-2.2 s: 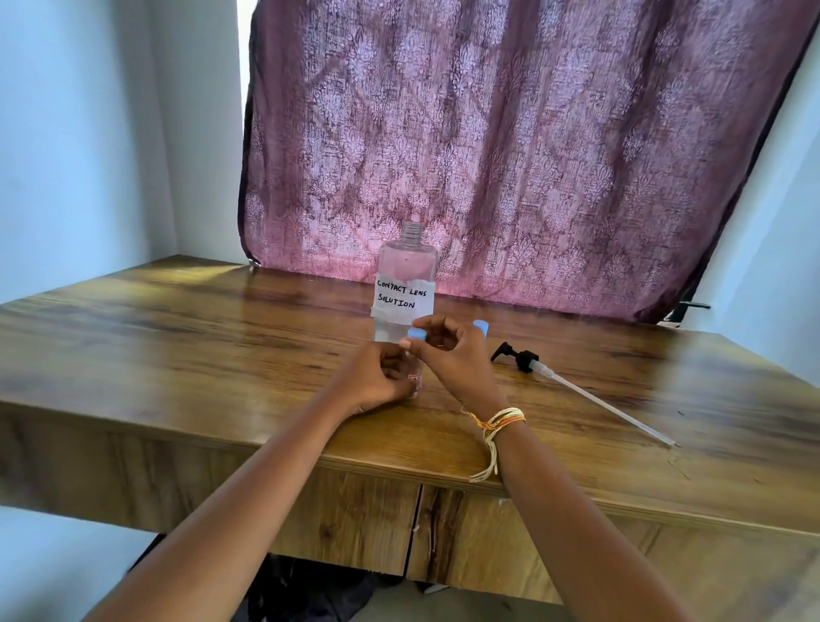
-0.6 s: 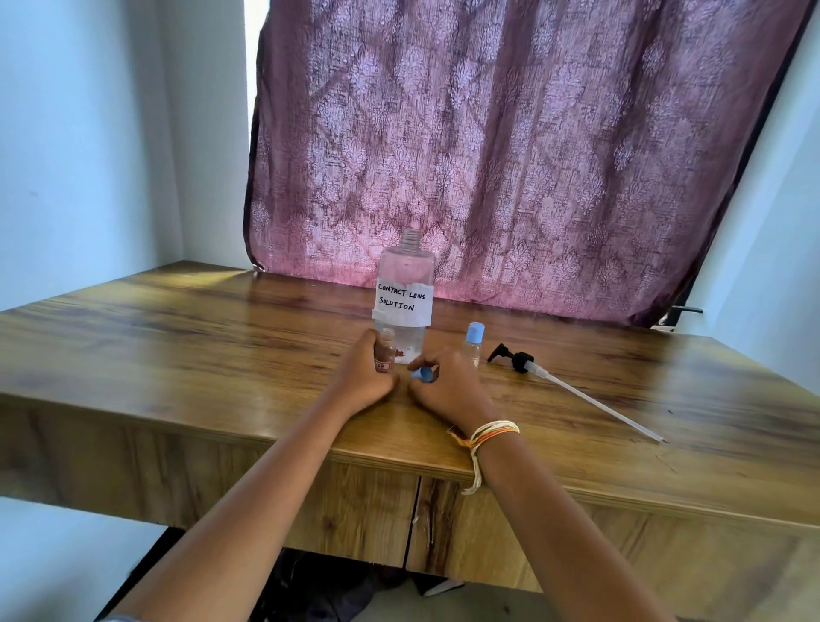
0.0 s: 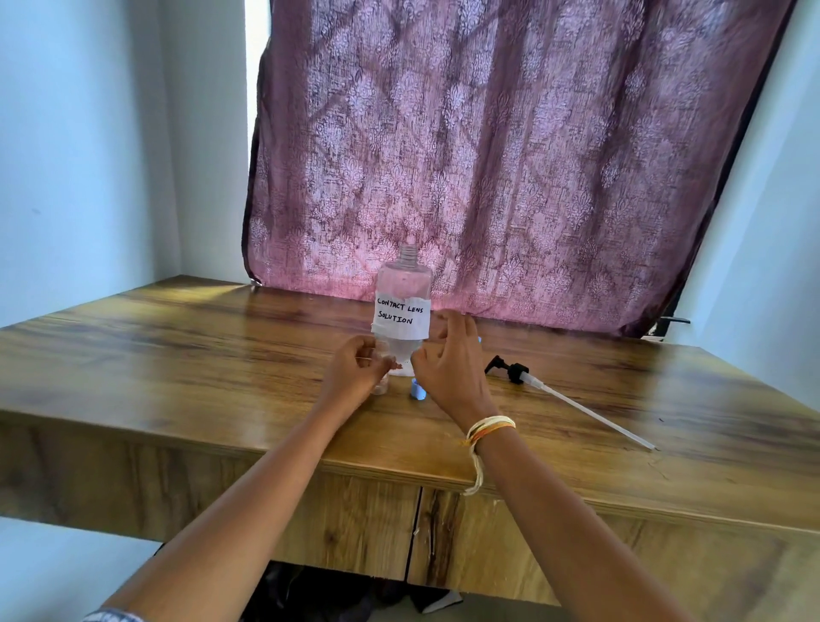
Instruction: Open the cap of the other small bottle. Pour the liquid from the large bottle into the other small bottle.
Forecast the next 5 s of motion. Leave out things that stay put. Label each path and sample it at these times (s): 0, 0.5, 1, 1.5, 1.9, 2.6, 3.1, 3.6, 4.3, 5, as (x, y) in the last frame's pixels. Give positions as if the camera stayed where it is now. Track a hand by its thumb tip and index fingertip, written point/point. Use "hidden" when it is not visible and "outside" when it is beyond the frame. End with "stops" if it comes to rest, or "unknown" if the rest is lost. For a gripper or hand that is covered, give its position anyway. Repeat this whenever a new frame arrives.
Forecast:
small clear bottle: (381, 368) (352, 351) stops
left hand: (390, 356)/(382, 348) (360, 344)/(354, 332) (362, 336)/(358, 333) (362, 339)/(360, 333) (366, 339)/(365, 333) (360, 339)/(362, 334) (361, 341)/(364, 334) stops
right hand: (420, 349)/(436, 319) (394, 290)/(409, 276) (382, 292)/(399, 275) (374, 316)/(389, 275) (371, 338)/(378, 296) (384, 339)/(381, 299) (382, 333)/(379, 301) (380, 327)/(376, 300) stops

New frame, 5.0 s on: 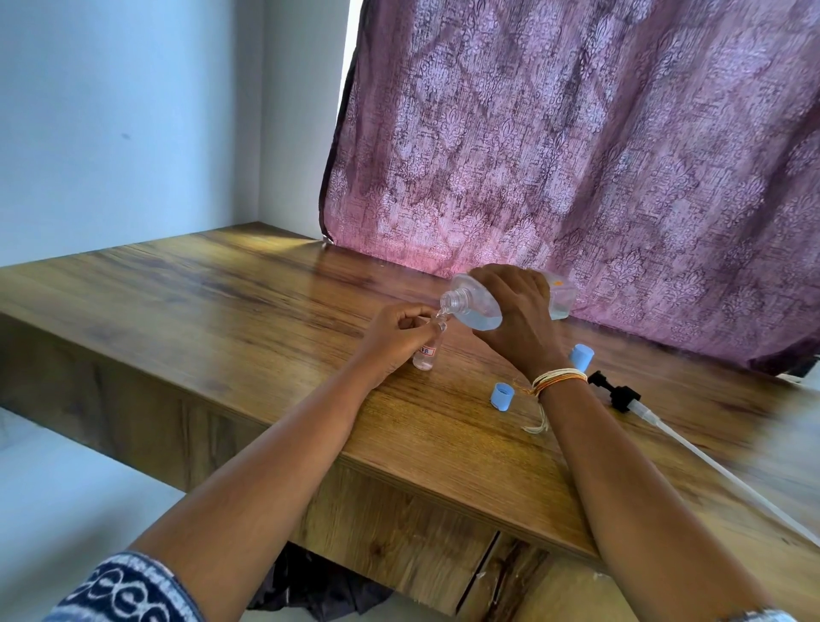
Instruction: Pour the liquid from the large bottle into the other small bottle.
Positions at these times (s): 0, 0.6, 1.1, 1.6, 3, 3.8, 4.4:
large clear labelled solution bottle: (507, 299) (508, 298) (507, 298) (508, 297) (495, 304) stops
right hand: (465, 311)/(470, 278) (466, 308)/(471, 278) (465, 309)/(471, 277) (463, 307)/(472, 276) (463, 316)/(479, 268) (491, 278)/(506, 255) (501, 271)/(550, 247)

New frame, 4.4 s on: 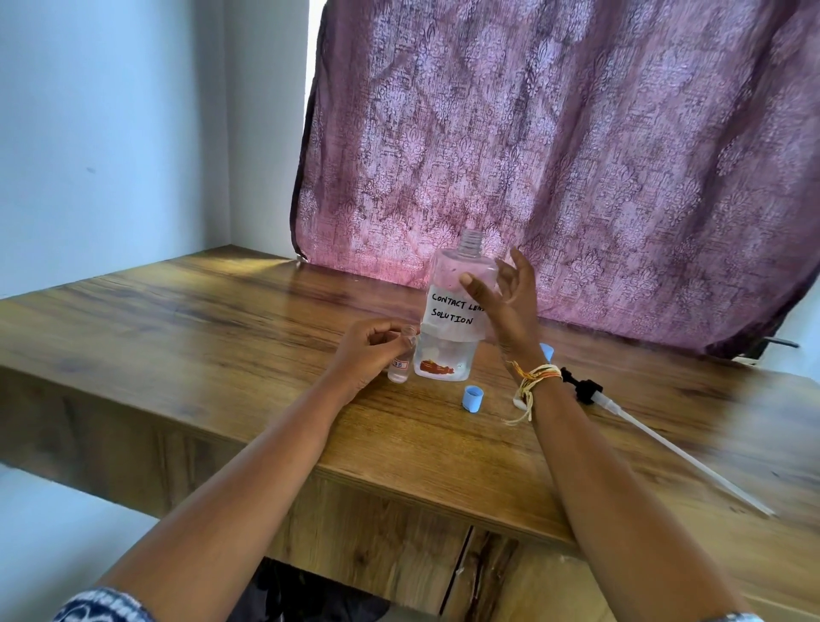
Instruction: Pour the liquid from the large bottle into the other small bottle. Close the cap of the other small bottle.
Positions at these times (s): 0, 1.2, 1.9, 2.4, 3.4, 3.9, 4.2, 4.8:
small clear bottle: (402, 355) (417, 380) stops
small blue screw cap: (473, 399) (447, 341) (423, 349) stops
left hand: (414, 341)/(418, 332) (431, 370)/(431, 351) (431, 372)/(432, 364) stops
right hand: (461, 280)/(506, 255) (446, 358)/(444, 331) (424, 353)/(416, 340) (432, 352)/(417, 319) (421, 349)/(423, 321) (430, 353)/(427, 320) (429, 355)/(423, 321) (424, 371)/(429, 333)

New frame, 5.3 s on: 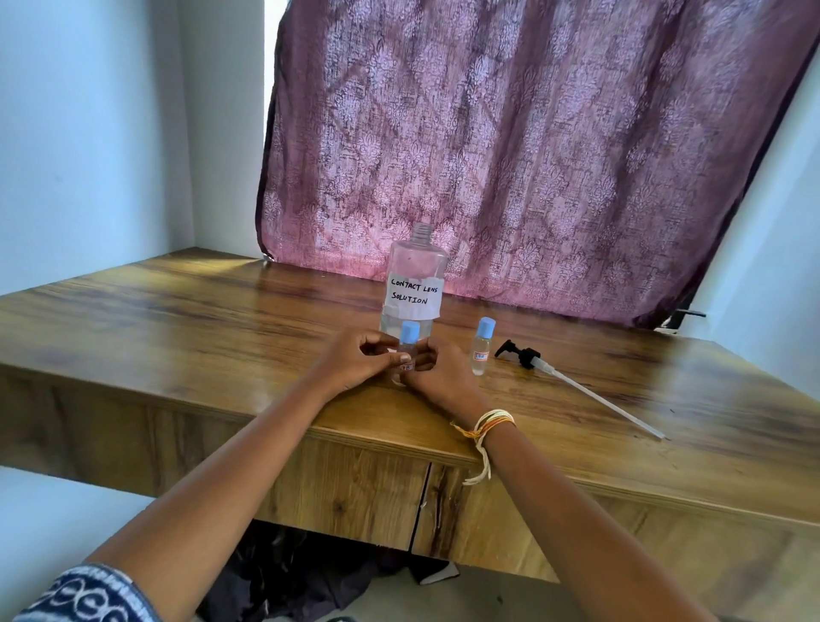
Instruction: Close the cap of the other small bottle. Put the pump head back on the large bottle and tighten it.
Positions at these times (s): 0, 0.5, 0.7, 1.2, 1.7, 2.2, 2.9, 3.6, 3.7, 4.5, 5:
small clear bottle: (405, 360) (488, 368) (499, 362) stops
small blue screw cap: (409, 332) (496, 339) (506, 335) stops
black pump head with tube: (528, 358) (528, 358) (528, 358) (528, 358) (534, 353) (543, 331) (543, 157) (501, 69) (482, 87) (424, 196) (431, 217)
left hand: (405, 360)/(407, 348) (450, 372)/(457, 366) (453, 372)/(458, 367) (450, 375)/(459, 373) (451, 373)/(458, 373) (449, 371)/(457, 375) (411, 213)/(422, 208) (433, 252)/(420, 244) (432, 252)/(420, 244) (430, 248)/(419, 243) (438, 260)/(429, 244)
right hand: (399, 377)/(409, 357) (477, 382)/(487, 363) (488, 380)/(496, 359) (501, 375)/(504, 365) (514, 355)/(528, 349) (534, 326)/(543, 333) (531, 151)/(535, 158) (482, 76)/(480, 81) (465, 93)/(465, 92) (413, 212)/(417, 204) (413, 232)/(426, 223)

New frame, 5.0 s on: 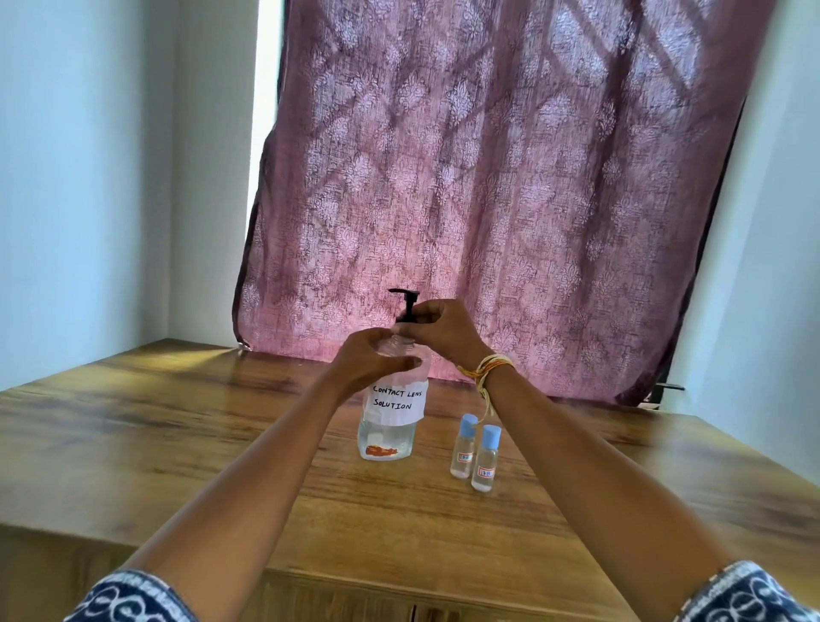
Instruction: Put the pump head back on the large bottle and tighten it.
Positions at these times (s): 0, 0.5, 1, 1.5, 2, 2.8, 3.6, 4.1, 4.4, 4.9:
large clear labelled solution bottle: (395, 398) (405, 421) stops
black pump head with tube: (407, 321) (415, 334) stops
left hand: (416, 360)/(407, 343) (429, 373)/(419, 362) (430, 377)/(424, 365) (431, 376)/(423, 364) (430, 378)/(424, 365) (431, 376)/(423, 365) (432, 378)/(418, 362) (434, 375)/(419, 359) (435, 390)/(412, 355) (408, 495)/(380, 429)
right hand: (390, 333)/(403, 322) (401, 332)/(401, 329) (391, 333)/(413, 335) (405, 344)/(420, 324) (417, 347)/(415, 326) (398, 347)/(411, 334) (413, 349)/(408, 329) (412, 347)/(410, 328) (395, 353)/(409, 333) (471, 433)/(507, 408)

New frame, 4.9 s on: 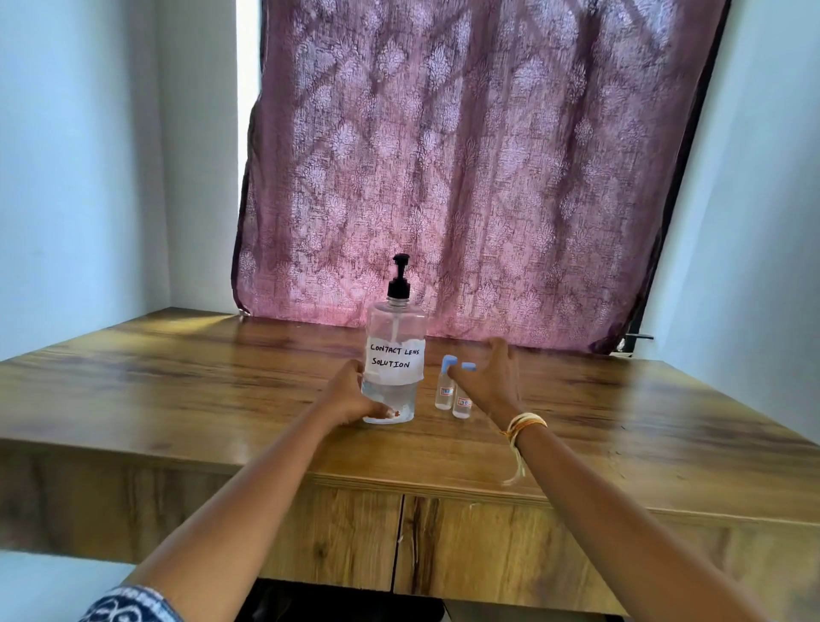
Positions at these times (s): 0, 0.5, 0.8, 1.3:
large clear labelled solution bottle: (393, 360) (404, 349) (411, 345) (410, 344)
black pump head with tube: (398, 287) (409, 282) (416, 280) (416, 280)
left hand: (397, 420)/(372, 370) (404, 399)/(383, 363) (408, 390)/(390, 360) (409, 396)/(395, 363)
right hand: (450, 368)/(482, 347) (453, 411)/(468, 389) (459, 403)/(471, 381) (459, 413)/(474, 385)

